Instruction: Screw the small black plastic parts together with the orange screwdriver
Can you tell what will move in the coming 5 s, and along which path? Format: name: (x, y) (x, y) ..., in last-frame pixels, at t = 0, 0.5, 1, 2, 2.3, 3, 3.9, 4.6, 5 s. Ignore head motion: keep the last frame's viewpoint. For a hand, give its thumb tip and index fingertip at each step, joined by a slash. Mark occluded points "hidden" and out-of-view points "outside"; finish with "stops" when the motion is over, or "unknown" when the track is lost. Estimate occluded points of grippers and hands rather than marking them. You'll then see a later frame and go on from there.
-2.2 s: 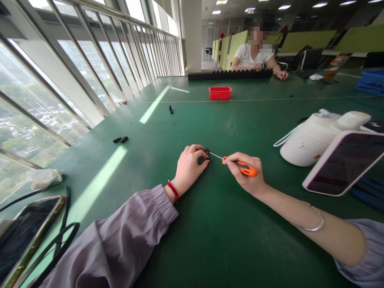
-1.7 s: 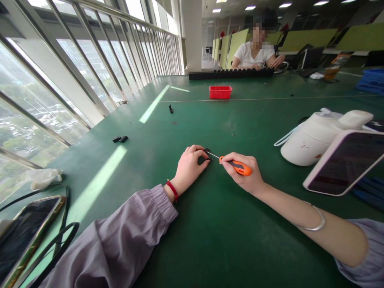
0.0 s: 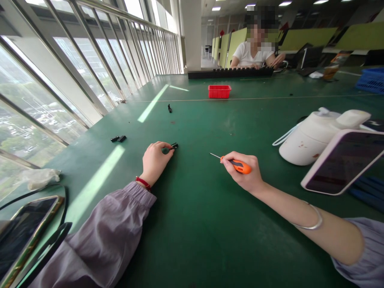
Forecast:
orange screwdriver: (233, 164) (232, 165) (231, 165) (229, 165) (228, 166) (228, 158) (249, 158) (248, 156) (235, 139)
small black plastic part: (174, 146) (143, 144) (144, 143) (144, 144) (158, 146) (215, 169) (212, 164) stops
left hand: (172, 150)/(172, 150) (138, 150)/(135, 149) (142, 143)/(141, 142) (146, 144)/(143, 143) (162, 148)/(160, 147) (213, 171)/(215, 167) (209, 166)/(210, 165) stops
right hand: (224, 162)/(223, 168) (223, 162)/(223, 169) (221, 164)/(222, 169) (219, 165)/(220, 169) (219, 166)/(219, 169) (225, 163)/(222, 152) (235, 159)/(239, 161) (235, 157)/(239, 161) (223, 143)/(231, 146)

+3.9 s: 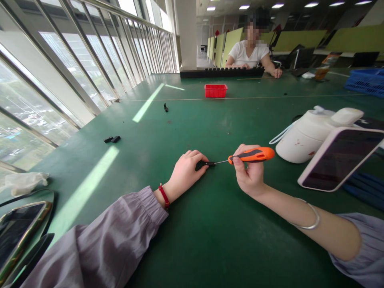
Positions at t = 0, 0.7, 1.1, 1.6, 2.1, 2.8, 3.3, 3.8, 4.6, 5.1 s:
orange screwdriver: (247, 157) (247, 155) (233, 138) (225, 136) (233, 138) (235, 143) stops
right hand: (233, 158)/(238, 160) (233, 156)/(238, 161) (221, 143)/(229, 145) (216, 123)/(218, 133) (231, 121)/(232, 130) (231, 126)/(234, 134) (232, 134)/(230, 131) (231, 128)/(234, 134) (228, 129)/(232, 136) (231, 133)/(229, 131)

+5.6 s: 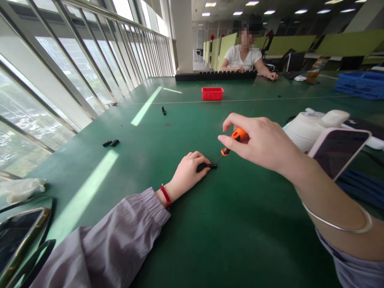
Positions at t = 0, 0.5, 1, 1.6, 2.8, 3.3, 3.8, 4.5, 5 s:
left hand: (208, 168)/(210, 166) (208, 169)/(211, 166) (209, 169)/(211, 166) (209, 169)/(211, 167) (208, 168)/(212, 166) (208, 168)/(211, 165) (207, 169)/(210, 157) outside outside
right hand: (224, 137)/(227, 135) (223, 134)/(232, 139) (223, 137)/(229, 137) (221, 138)/(226, 135) (225, 133)/(228, 137) (222, 129)/(230, 140) (226, 135)/(228, 138) (230, 139)/(231, 140) (227, 139)/(230, 141)

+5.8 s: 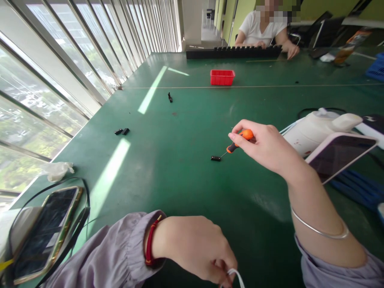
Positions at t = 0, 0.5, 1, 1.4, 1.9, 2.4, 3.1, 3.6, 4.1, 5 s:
orange screwdriver: (237, 142) (236, 144) (237, 144) (236, 142) (235, 142) (235, 143) (235, 143) (236, 140) (236, 138) (234, 135)
small black plastic part: (215, 158) (215, 158) (215, 158) (215, 158) (215, 158) (215, 158) (215, 158) (215, 158) (215, 152) (213, 150)
white cable: (236, 274) outside outside (232, 279) (248, 267) (258, 240) (229, 247) stops
brown cord: hidden (207, 284) outside outside (240, 279) (245, 268) outside hidden hidden hidden
left hand: (226, 287)/outside (218, 269)/outside outside outside (237, 275)/(239, 274) (258, 244)/(262, 247) (215, 246)/(238, 258) (212, 164)/(210, 153) (212, 157)/(211, 156) (212, 155)/(211, 153)
right hand: (231, 137)/(235, 142) (231, 137)/(236, 143) (232, 137)/(235, 144) (234, 140)/(233, 137) (232, 139)/(234, 140) (231, 140)/(234, 141) (229, 135)/(234, 143) (230, 130)/(238, 138) (231, 128)/(234, 133) (231, 124)/(234, 129)

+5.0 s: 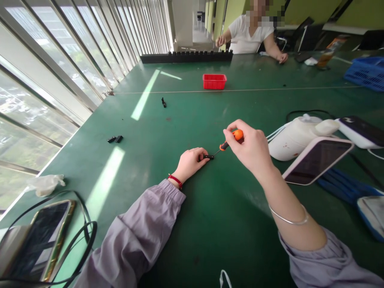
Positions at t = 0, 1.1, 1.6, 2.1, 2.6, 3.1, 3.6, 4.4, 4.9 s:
orange screwdriver: (228, 142) (227, 143) (225, 150) (227, 149) (226, 147) (221, 144) (224, 145) (223, 142) (224, 141)
right hand: (225, 132)/(228, 136) (221, 137)/(227, 126) (215, 138)/(222, 142) (218, 137)/(226, 135) (221, 132)/(226, 140) (214, 138)/(220, 140) (216, 135)/(222, 140) (214, 137)/(222, 131) (219, 136)/(225, 137)

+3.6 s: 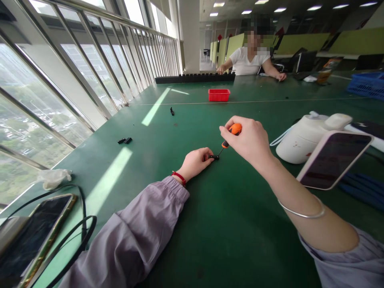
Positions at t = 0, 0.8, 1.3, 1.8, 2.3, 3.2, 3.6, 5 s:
right hand: (221, 128)/(227, 134) (219, 130)/(228, 126) (224, 131)/(230, 131) (223, 129)/(230, 131) (223, 128)/(229, 132) (223, 127)/(230, 127) (220, 130)/(228, 127) (218, 130)/(224, 136)

